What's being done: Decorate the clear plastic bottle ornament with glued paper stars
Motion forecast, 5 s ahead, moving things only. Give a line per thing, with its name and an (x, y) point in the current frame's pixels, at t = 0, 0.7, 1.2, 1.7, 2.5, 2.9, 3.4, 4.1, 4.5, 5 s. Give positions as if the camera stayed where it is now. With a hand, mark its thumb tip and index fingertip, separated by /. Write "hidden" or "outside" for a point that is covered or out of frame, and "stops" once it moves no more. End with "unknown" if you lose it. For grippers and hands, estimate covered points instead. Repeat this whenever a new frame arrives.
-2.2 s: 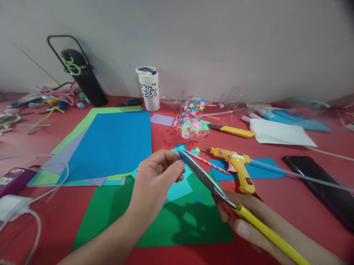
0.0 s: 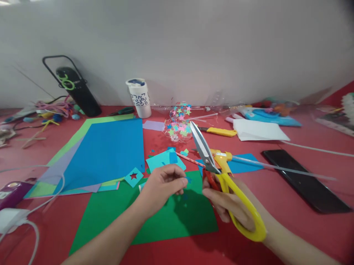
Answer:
yellow-handled scissors: (215, 171) (212, 175) (218, 169) (221, 167) (215, 173) (215, 173) (213, 172) (214, 175) (218, 175) (210, 190)
small blue paper star: (188, 180) (199, 194) (162, 167) (167, 161) hidden hidden hidden (163, 170) stops
small blue paper strip: (173, 157) (173, 157) (173, 157) (173, 157) (171, 154) (171, 153) (178, 164) (195, 189) (180, 160) (168, 153)
left hand: (189, 179)/(186, 181) (196, 187)/(190, 189) (162, 170)/(163, 170) (172, 161)/(172, 158) unknown
right hand: (200, 186)/(207, 193) (200, 189)/(207, 197) (206, 179)/(214, 191) (207, 177)/(217, 188) (205, 184)/(215, 189) (205, 184)/(214, 189) (202, 184)/(212, 190) (202, 186)/(213, 196) (212, 189)/(214, 193) (211, 209)/(210, 209)

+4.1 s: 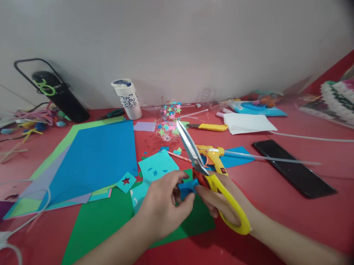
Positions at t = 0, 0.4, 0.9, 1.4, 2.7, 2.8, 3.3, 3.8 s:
yellow-handled scissors: (205, 173) (209, 173) (202, 189) (202, 190) (203, 186) (204, 185) (205, 176) (212, 173)
small blue paper strip: (188, 188) (170, 161) (158, 155) (159, 158) (165, 161) (166, 163) (195, 196) (193, 187)
left hand: (188, 192)/(189, 183) (168, 162)/(165, 165) (158, 157)/(152, 158) (161, 160)/(155, 162) (169, 162)/(165, 165) (170, 162)/(165, 165) (195, 197)/(191, 197) (197, 188)/(190, 189)
right hand: (194, 185)/(206, 195) (203, 188)/(207, 190) (202, 209)/(204, 208) (198, 207)/(208, 208) (194, 191)/(209, 202) (192, 190)/(209, 200) (197, 193)/(203, 196) (197, 189)/(204, 196)

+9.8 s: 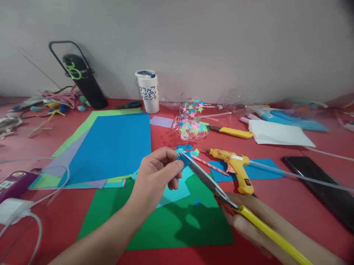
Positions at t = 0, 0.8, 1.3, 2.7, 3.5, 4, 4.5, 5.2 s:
yellow-handled scissors: (228, 202) (227, 204) (227, 205) (239, 187) (232, 195) (225, 203) stops
small blue paper strip: (183, 160) (186, 160) (186, 161) (222, 211) (189, 162) (179, 155) (182, 157) (182, 157)
left hand: (183, 162)/(179, 164) (185, 160)/(182, 165) (185, 160)/(181, 167) (222, 212)/(218, 212) (192, 166)/(186, 170) (182, 159)/(180, 164) (185, 161)/(183, 165) (185, 161)/(182, 166)
right hand: (228, 219)/(224, 220) (226, 221)/(215, 215) (225, 219)/(222, 226) (222, 204)/(227, 212) (233, 222)/(227, 215) (232, 233)/(226, 226) (236, 234)/(220, 217) (230, 226)/(223, 223)

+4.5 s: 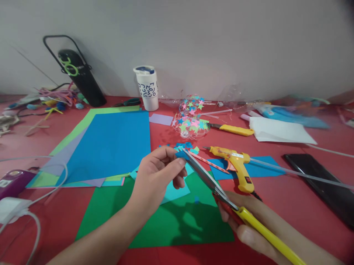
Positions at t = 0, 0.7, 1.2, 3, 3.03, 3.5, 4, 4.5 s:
right hand: (237, 232)/(220, 215) (231, 225)/(223, 221) (230, 224)/(220, 218) (234, 217)/(237, 223) (235, 216)/(237, 222) (235, 215)/(239, 219) unknown

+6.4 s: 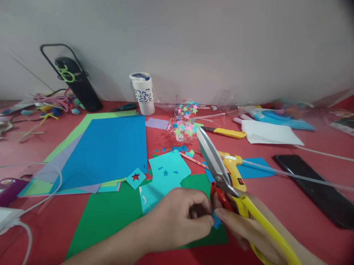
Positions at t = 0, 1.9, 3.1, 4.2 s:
yellow-handled scissors: (230, 190) hidden (222, 205) (222, 205)
small blue paper strip: (216, 219) (180, 159) stops
left hand: (209, 220)/(209, 225) (180, 162)/(177, 169) (179, 163)/(176, 172) (179, 162)/(174, 171)

